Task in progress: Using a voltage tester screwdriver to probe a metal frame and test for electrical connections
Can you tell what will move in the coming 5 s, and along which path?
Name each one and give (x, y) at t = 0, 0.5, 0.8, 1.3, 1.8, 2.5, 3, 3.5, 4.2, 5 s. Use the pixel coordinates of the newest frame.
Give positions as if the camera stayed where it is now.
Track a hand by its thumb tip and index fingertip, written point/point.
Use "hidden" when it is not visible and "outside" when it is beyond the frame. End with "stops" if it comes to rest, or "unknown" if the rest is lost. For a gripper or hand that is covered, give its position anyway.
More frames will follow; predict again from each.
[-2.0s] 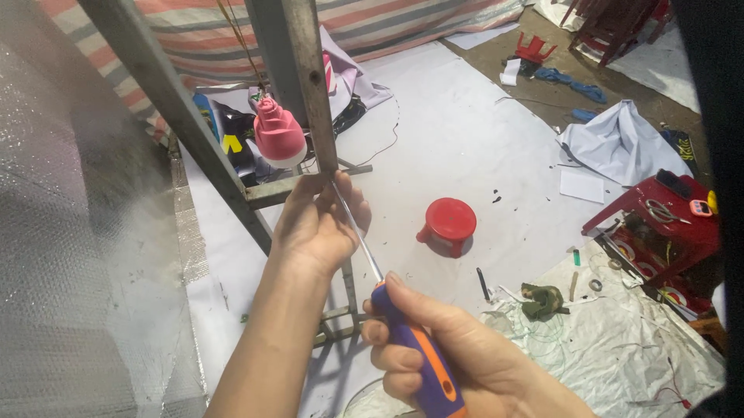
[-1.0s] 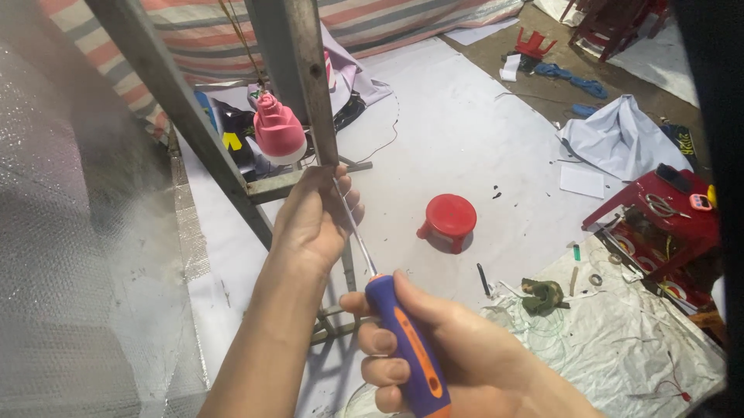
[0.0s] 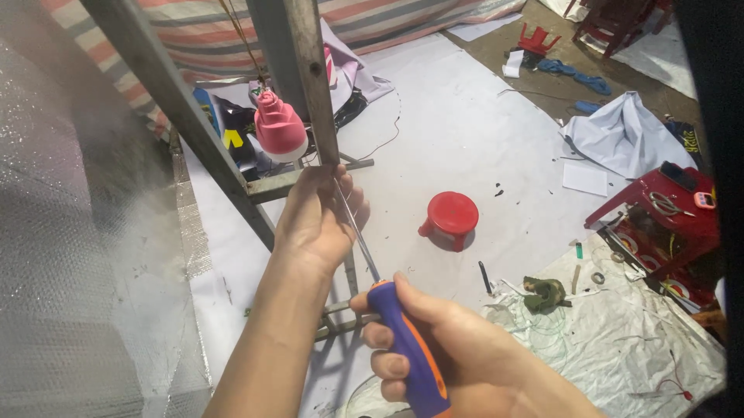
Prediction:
blue and orange screwdriver: (385, 300) (387, 295) (388, 294) (391, 295) (389, 294) (398, 291) (397, 290) (396, 288) stops
left hand: (333, 169)/(338, 168) (334, 168)/(337, 169) (330, 169)/(338, 171) (335, 171)/(342, 170) (330, 164)/(338, 170) (335, 164)/(339, 168) (334, 166)/(334, 170) (334, 167)/(332, 173) (331, 172)/(324, 181) (321, 176)/(324, 176)
right hand: (393, 274)/(356, 306) (394, 264)/(364, 311) (392, 271)/(380, 300) (397, 265)/(372, 299) (395, 264)/(363, 297) (402, 265)/(361, 292) (413, 239)/(352, 292) (409, 244)/(372, 293) (397, 262)/(363, 299) (405, 251)/(363, 297)

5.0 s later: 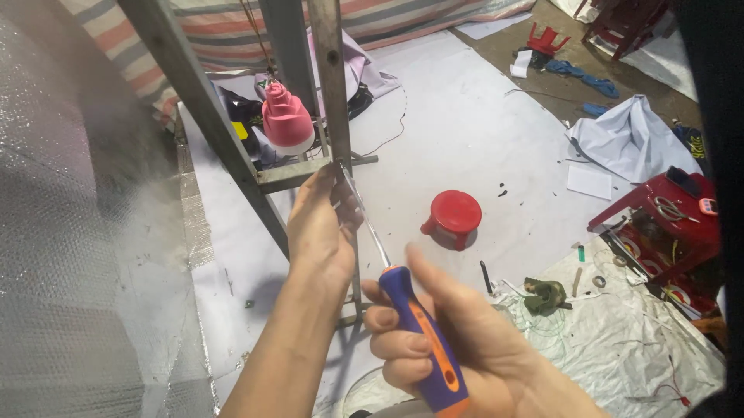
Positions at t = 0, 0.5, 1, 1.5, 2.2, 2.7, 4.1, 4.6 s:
blue and orange screwdriver: (398, 286) (396, 288) (396, 287) (394, 291) (393, 298) (390, 299) (386, 300) (400, 289)
left hand: (329, 169)/(332, 169) (329, 170)/(333, 171) (329, 166)/(335, 166) (335, 167)/(338, 165) (327, 167)/(336, 169) (328, 167)/(334, 167) (341, 160)/(344, 175) (340, 158)/(344, 163)
right hand: (413, 247)/(369, 291) (415, 249)/(364, 292) (406, 263)/(355, 288) (402, 268)/(360, 296) (396, 277)/(382, 298) (389, 277)/(380, 301) (392, 279)/(361, 307) (413, 268)/(366, 291)

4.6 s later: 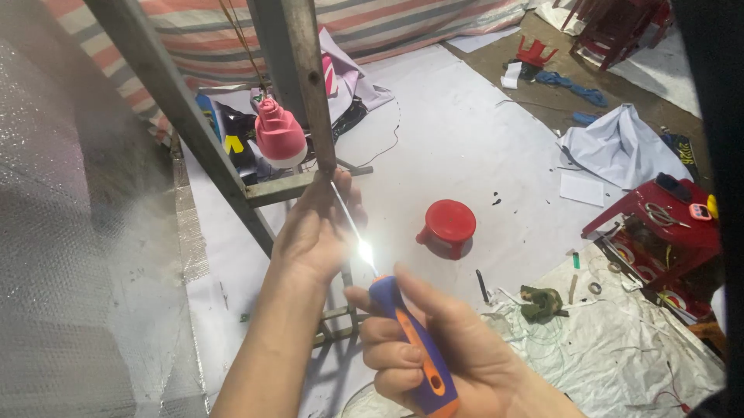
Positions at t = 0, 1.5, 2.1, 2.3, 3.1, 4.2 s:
right hand: (399, 274)/(353, 297) (385, 277)/(348, 308) (389, 272)/(347, 300) (385, 278)/(373, 297) (389, 266)/(351, 303) (395, 262)/(346, 296)

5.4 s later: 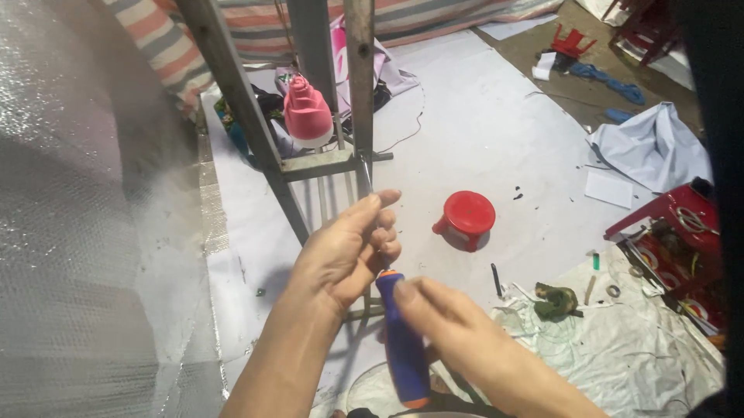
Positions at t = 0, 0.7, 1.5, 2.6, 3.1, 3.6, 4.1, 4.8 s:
blue and orange screwdriver: (389, 288) (378, 287) (381, 288) (382, 296) (390, 295) (390, 292) (392, 289) (407, 279)
left hand: (379, 198)/(395, 196) (379, 214)/(410, 223) (385, 223)/(407, 226) (395, 256)/(422, 284) (421, 258)/(404, 298) (411, 286)/(424, 294) (421, 280)/(409, 295) (410, 268)/(443, 275)
right hand: (401, 285)/(387, 317) (390, 312)/(364, 341) (386, 325)/(365, 338) (396, 324)/(362, 334) (383, 335)/(377, 370) (399, 329)/(384, 345) (404, 327)/(376, 356) (436, 302)/(384, 330)

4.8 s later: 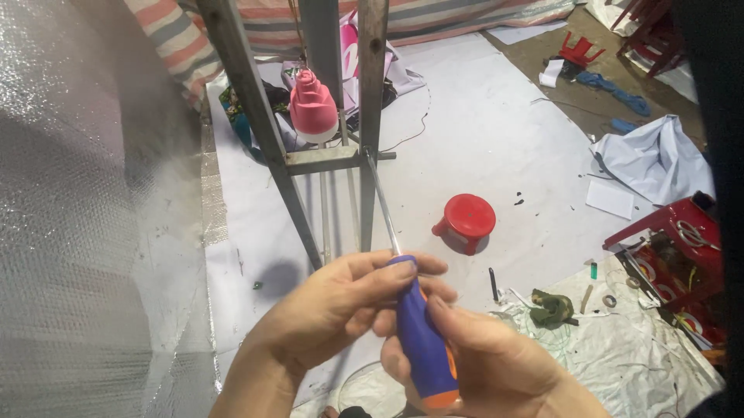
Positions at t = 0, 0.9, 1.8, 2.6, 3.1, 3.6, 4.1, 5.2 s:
blue and orange screwdriver: (406, 276) (399, 285) (388, 285) (391, 284) (395, 283) stops
left hand: (409, 265)/(441, 273) (429, 268)/(399, 291) (389, 274)/(418, 269) (418, 271)/(402, 287) (421, 272)/(412, 290) (426, 271)/(396, 294) (434, 272)/(395, 290) (417, 254)/(400, 277)
right hand: (434, 300)/(379, 326) (405, 313)/(397, 332) (401, 314)/(380, 329) (400, 307)/(374, 334) (407, 316)/(374, 329) (420, 305)/(383, 330) (411, 311)/(382, 326) (414, 312)/(385, 325)

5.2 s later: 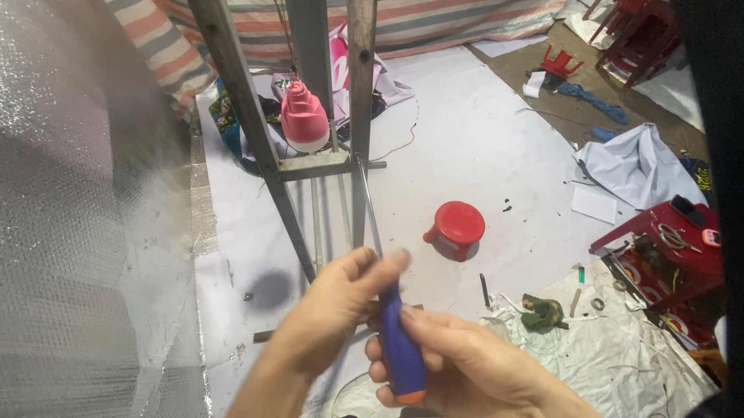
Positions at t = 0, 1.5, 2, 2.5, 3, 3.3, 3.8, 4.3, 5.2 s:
left hand: (405, 256)/(390, 280) (392, 261)/(423, 254) (402, 268)/(427, 265) (396, 257)/(421, 263) (407, 261)/(388, 286) (396, 262)/(427, 262) (390, 260)/(419, 257) (395, 269)/(415, 266) (383, 266)/(414, 264)
right hand: (404, 313)/(376, 328) (417, 306)/(379, 314) (419, 290)/(381, 314) (419, 290)/(356, 313) (419, 288)/(365, 324) (414, 302)/(379, 316) (418, 305)/(374, 314) (415, 306)/(373, 316) (405, 323)/(368, 334)

